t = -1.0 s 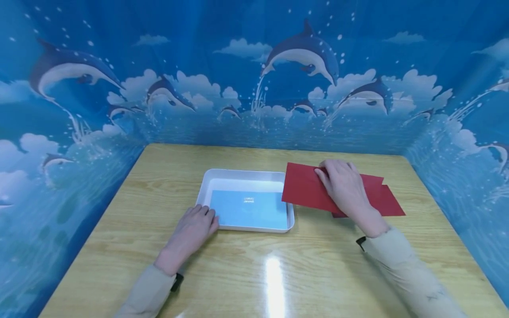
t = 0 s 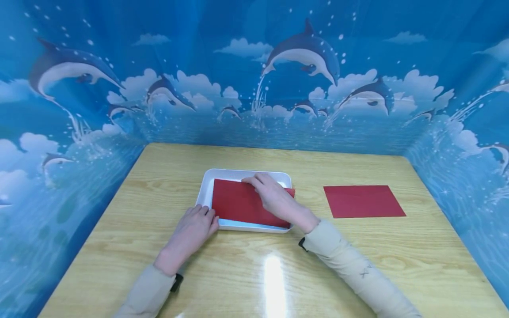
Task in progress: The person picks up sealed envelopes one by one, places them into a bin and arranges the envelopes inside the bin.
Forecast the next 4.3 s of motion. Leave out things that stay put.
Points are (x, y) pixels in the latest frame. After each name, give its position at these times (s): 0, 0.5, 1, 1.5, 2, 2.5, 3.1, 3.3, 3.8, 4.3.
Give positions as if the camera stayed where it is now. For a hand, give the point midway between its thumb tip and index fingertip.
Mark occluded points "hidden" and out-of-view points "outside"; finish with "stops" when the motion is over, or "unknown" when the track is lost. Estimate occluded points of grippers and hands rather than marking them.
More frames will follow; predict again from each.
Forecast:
red envelope: (364, 201) (364, 201) (364, 201) (364, 201) (364, 201) (363, 205) (359, 214) (358, 213) (355, 200) (338, 188)
right hand: (249, 187) (255, 196) (290, 189) (335, 182) (356, 189) (355, 195) (351, 202) (351, 197) (344, 182) (327, 170)

